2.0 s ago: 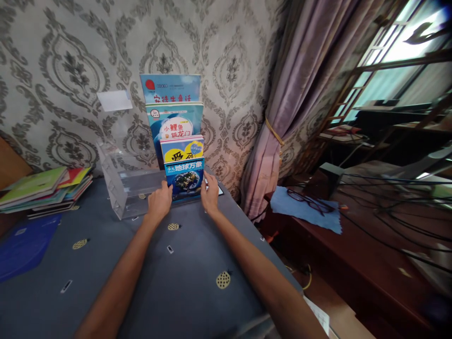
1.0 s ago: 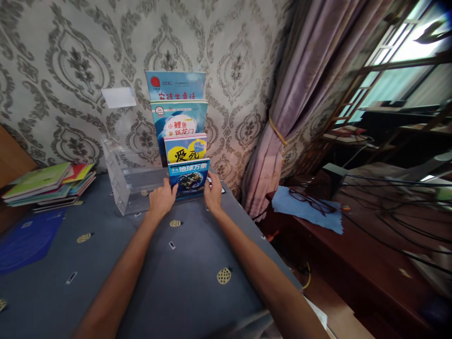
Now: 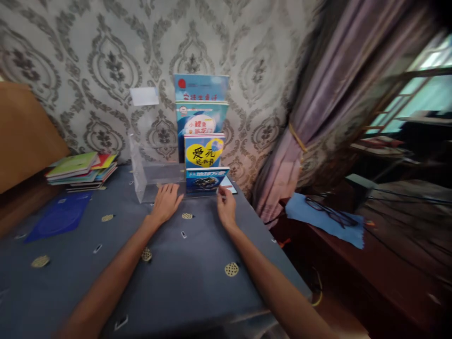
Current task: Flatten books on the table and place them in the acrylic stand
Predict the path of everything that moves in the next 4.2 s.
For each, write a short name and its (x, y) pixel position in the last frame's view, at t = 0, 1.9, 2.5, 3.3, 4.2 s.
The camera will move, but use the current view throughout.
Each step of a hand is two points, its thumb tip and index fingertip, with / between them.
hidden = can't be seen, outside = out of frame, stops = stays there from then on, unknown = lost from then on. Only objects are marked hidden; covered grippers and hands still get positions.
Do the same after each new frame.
thin dark blue notice booklet: (62, 214) (79, 221) (110, 240) (158, 236) (162, 234)
left hand: (181, 194)/(178, 188) (71, 226)/(72, 215) (103, 252)/(111, 228) (157, 246)/(154, 225) (177, 237)/(174, 218)
right hand: (219, 193)/(217, 187) (201, 208)/(195, 207) (200, 209)/(193, 209) (180, 226)/(173, 221) (177, 229)/(173, 219)

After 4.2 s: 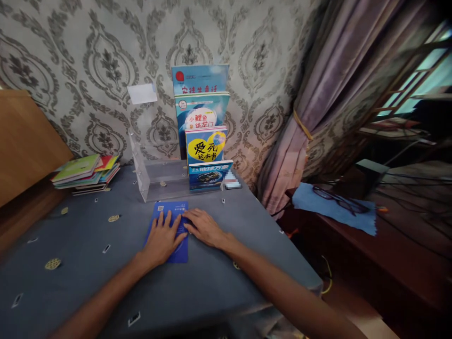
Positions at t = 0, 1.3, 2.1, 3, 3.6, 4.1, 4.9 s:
left hand: (184, 233)/(180, 215) (163, 217)/(164, 210) (159, 216)/(159, 216) (161, 217)/(165, 211) (177, 228)/(189, 224) (177, 253)/(196, 254) (150, 211)/(159, 199)
right hand: (184, 225)/(179, 216) (185, 222)/(178, 214) (170, 215)/(165, 204) (183, 208)/(177, 201) (184, 206)/(178, 200) (184, 206)/(177, 200) (165, 218)/(157, 213)

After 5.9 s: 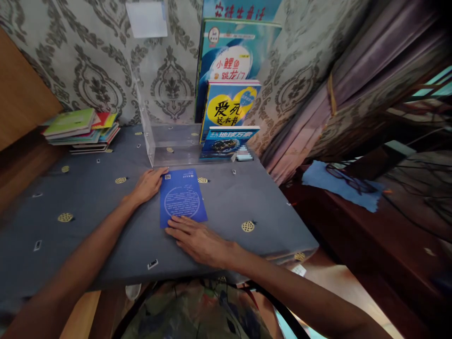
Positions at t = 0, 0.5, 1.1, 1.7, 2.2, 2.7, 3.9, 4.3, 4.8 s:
thin dark blue notice booklet: (182, 198) (185, 196) (186, 195) (188, 196) (185, 205) (199, 214) (189, 157) (195, 154) (214, 140)
left hand: (162, 178)/(169, 170) (163, 178)/(169, 172) (164, 178)/(169, 174) (165, 180)/(171, 176) (174, 181)/(168, 176) (172, 190)/(171, 188) (177, 170)/(174, 176) (186, 176)/(183, 175) (198, 161)/(197, 159)
right hand: (176, 243)/(163, 232) (204, 235)/(191, 224) (200, 203)/(192, 196) (187, 181)/(182, 174) (186, 191)/(183, 180) (186, 193)/(181, 187) (206, 170)/(200, 175) (211, 166)/(210, 171) (228, 153)/(224, 154)

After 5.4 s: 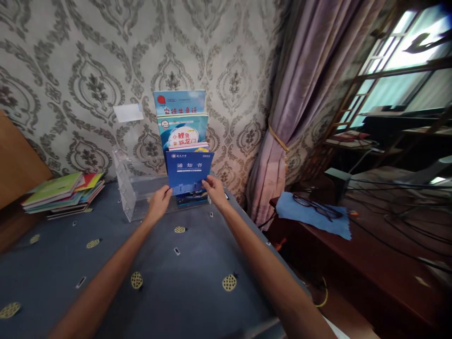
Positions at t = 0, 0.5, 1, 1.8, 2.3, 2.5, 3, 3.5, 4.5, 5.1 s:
thin dark blue notice booklet: (189, 173) (190, 177) (189, 182) (190, 185) stops
right hand: (200, 180)/(198, 182) (201, 183)/(200, 186) (204, 187)/(202, 186) (208, 184)/(205, 180) stops

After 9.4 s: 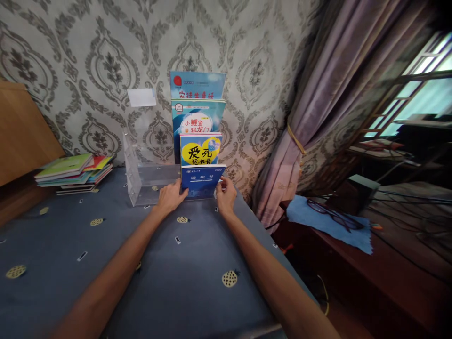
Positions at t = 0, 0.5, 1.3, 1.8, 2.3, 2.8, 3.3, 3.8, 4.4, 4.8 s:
light green book: (64, 167) (64, 167) (64, 167) (67, 163) (68, 162) (69, 162) (65, 162) (65, 168) (64, 181) (77, 200)
left hand: (187, 189)/(181, 185) (186, 192)/(182, 186) (106, 206)/(112, 203) (84, 171)/(74, 164) (91, 169)/(75, 168) (85, 167)/(75, 170) (75, 161)/(70, 167) (68, 178)/(74, 169) (65, 197)/(79, 184) (72, 221)/(88, 208)
right hand: (219, 183)/(218, 177) (218, 189)/(218, 184) (197, 206)/(195, 203) (195, 206)/(193, 206) (195, 206)/(193, 206) stops

